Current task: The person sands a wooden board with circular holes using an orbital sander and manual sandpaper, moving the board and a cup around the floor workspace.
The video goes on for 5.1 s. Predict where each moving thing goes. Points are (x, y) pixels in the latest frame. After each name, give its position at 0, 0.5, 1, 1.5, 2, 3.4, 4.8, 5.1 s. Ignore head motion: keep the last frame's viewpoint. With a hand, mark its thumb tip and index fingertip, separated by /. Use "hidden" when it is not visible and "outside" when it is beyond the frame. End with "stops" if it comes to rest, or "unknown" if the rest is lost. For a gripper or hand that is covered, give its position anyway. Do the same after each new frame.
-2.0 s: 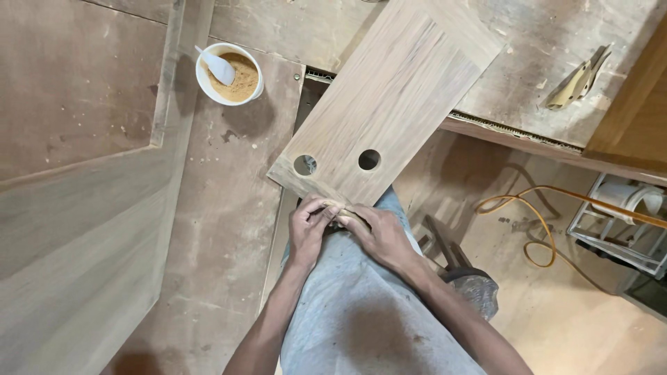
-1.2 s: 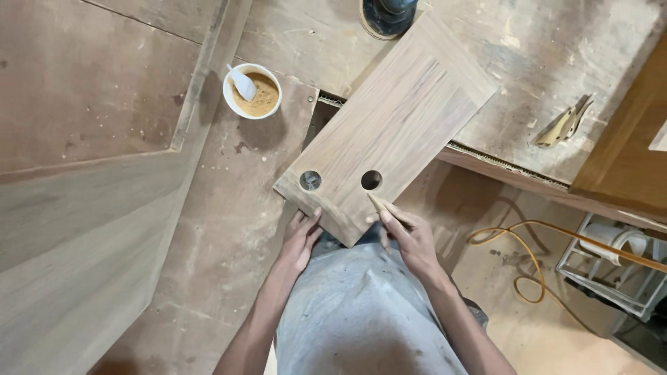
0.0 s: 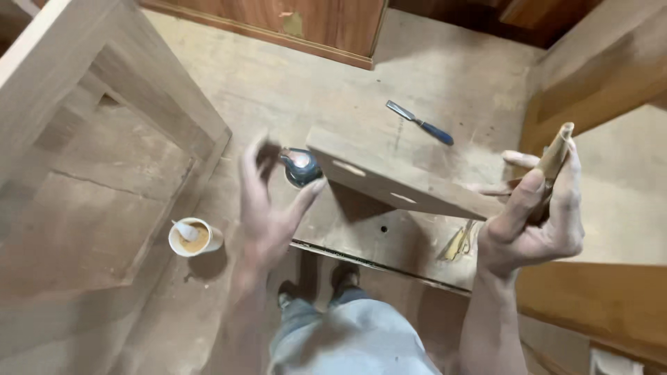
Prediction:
wooden board with two round holes: (396, 185) (399, 143) (426, 124) (436, 115) (434, 136) (405, 166) (441, 140) (447, 156)
folded piece of tan sandpaper: (552, 161) (544, 159) (409, 182) (375, 197) (359, 201) (377, 184) (377, 210) (398, 229)
left hand: (321, 183)/(287, 135) (353, 149)/(343, 124) (376, 126)/(414, 102) (364, 105)/(403, 105) (359, 112)/(395, 117) (346, 134)/(375, 135) (367, 129)/(394, 134) (372, 149)/(395, 153)
right hand: (543, 171)/(572, 143) (529, 169)/(535, 156) (393, 177)/(388, 153) (362, 184)/(357, 166) (352, 184)/(346, 180) (385, 190)/(382, 167) (365, 210)/(377, 177) (394, 221)/(384, 233)

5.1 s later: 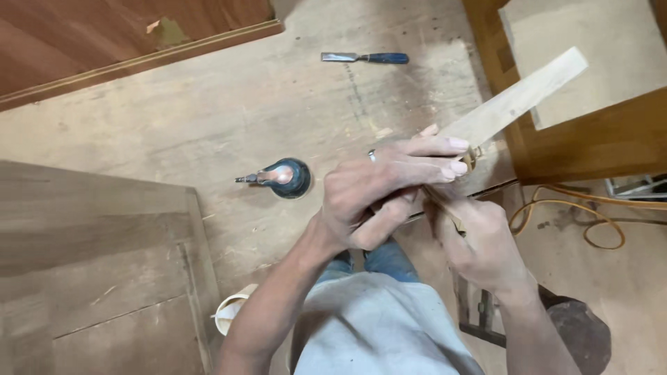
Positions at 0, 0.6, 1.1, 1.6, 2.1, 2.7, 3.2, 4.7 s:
wooden board with two round holes: (477, 127) (446, 117) (472, 149) (425, 253) (383, 295) (406, 317) (497, 181) (505, 129)
folded piece of tan sandpaper: (450, 216) (450, 237) outside (578, 229) (471, 251) (437, 292) (500, 214) hidden
left hand: (408, 183)/(445, 178) (380, 147)/(383, 106) (391, 174)/(381, 168) (383, 289)/(308, 276) (347, 374)/(340, 365) (416, 370)/outside (477, 261)/(475, 173) (492, 160)/(492, 132)
right hand: (441, 211)/(438, 228) (457, 252)/(429, 204) (658, 139)/outside (580, 253)/(573, 186) (476, 266)/(438, 237) (443, 295)/(416, 294) (502, 223)/(480, 205) (475, 188)/(487, 199)

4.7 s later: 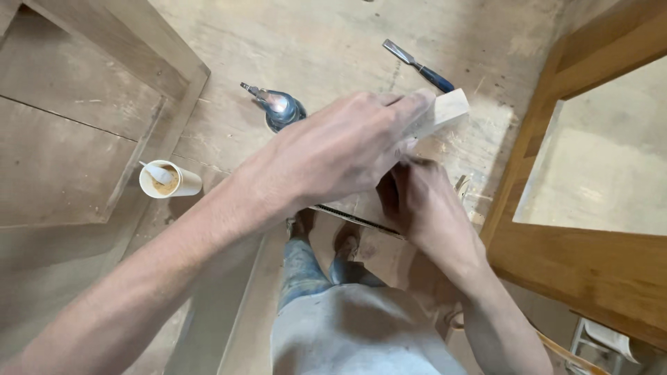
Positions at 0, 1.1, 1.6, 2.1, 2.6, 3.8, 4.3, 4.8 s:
wooden board with two round holes: (425, 123) (422, 116) (409, 99) (390, 130) (377, 145) (378, 129) (377, 133) (382, 142)
folded piece of tan sandpaper: hidden (399, 190) (415, 170) (428, 173) (401, 217) (427, 193) (432, 189) (428, 195)
left hand: (396, 141)/(417, 122) (387, 129)/(409, 107) (394, 125)/(409, 88) (331, 176)/(390, 111) (326, 181)/(383, 128) (322, 166)/(385, 148) (320, 171)/(388, 142) (317, 176)/(377, 166)
right hand: (390, 182)/(392, 198) (399, 213)/(379, 165) (394, 185)/(414, 140) (427, 173)/(419, 166) (381, 213)/(388, 179) (419, 176)/(429, 165) (415, 170)/(422, 170) (414, 179)/(418, 184)

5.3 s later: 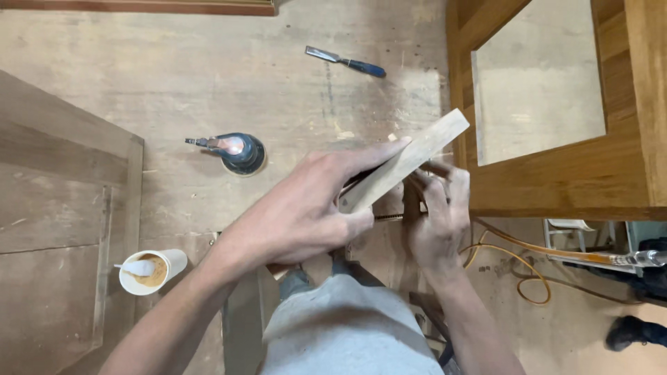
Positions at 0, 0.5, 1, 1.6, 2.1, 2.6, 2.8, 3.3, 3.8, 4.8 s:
wooden board with two round holes: (401, 164) (401, 162) (407, 169) (391, 160) (412, 171) (409, 177) (403, 173) (417, 185) (406, 192) (403, 195)
folded piece of tan sandpaper: (422, 182) (406, 193) (409, 187) (409, 186) (423, 165) (420, 198) (409, 200) (423, 204) (433, 206) (412, 215)
left hand: (357, 214)/(411, 146) (362, 218)/(411, 149) (362, 226)/(417, 161) (358, 218)/(409, 160) (375, 229)/(414, 170) (369, 227)/(406, 156) (367, 231)/(406, 156) (378, 238)/(427, 170) (371, 239)/(418, 163) (366, 241)/(412, 168)
right hand: (412, 173)/(417, 167) (406, 200)/(404, 182) (412, 192)/(413, 179) (406, 196)/(405, 173) (416, 189)/(417, 171) (416, 207)/(417, 187) (422, 211)/(409, 193) (423, 212)/(414, 181) (430, 210)/(410, 183) (406, 225)/(389, 187)

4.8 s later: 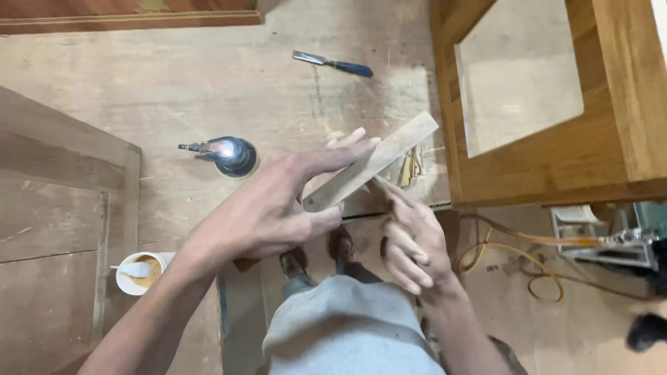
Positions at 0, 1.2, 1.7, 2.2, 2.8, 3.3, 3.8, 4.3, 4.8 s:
wooden board with two round holes: (369, 165) (385, 161) (379, 145) (380, 146) (386, 168) (380, 180) (314, 129) (296, 196) (289, 219)
folded piece of tan sandpaper: (394, 195) (389, 192) (401, 164) (393, 178) (418, 199) (447, 218) (481, 204) (436, 180) (333, 238)
left hand: (335, 210)/(377, 139) (339, 213)/(392, 141) (335, 201)/(378, 133) (330, 205)/(370, 132) (338, 219)/(383, 149) (386, 196)/(374, 176) (296, 144)/(327, 134) (278, 250)/(261, 242) (230, 307)/(233, 294)
right hand: (388, 204)/(371, 169) (399, 209)/(392, 185) (413, 189)/(404, 160) (406, 196)/(391, 152) (423, 210)/(407, 193) (453, 228)/(437, 189) (487, 212)/(476, 182) (440, 195)/(426, 173) (331, 250)/(326, 232)

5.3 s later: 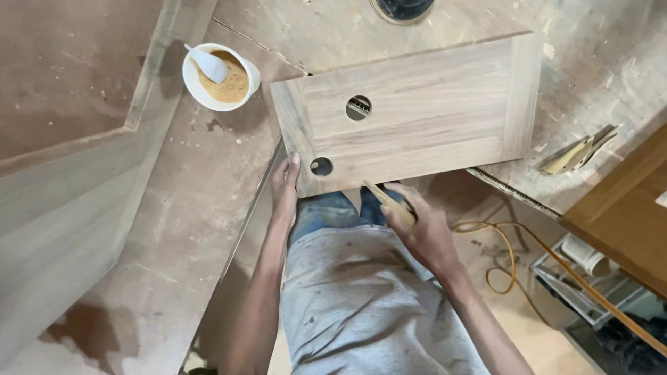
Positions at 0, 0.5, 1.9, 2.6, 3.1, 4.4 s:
folded piece of tan sandpaper: (390, 203) (318, 168) (316, 208) (323, 224) (324, 237) (347, 208)
left hand: (296, 155)/(303, 150) (295, 154)/(304, 171) (318, 203)/(318, 207) (319, 224)/(321, 214) (324, 241)/(329, 234) (311, 212)/(284, 156)
right hand: (380, 207)/(383, 188) (309, 177)/(310, 182) (332, 213)/(318, 218) (322, 231)/(326, 223) (326, 248)/(325, 241) (338, 212)/(337, 194)

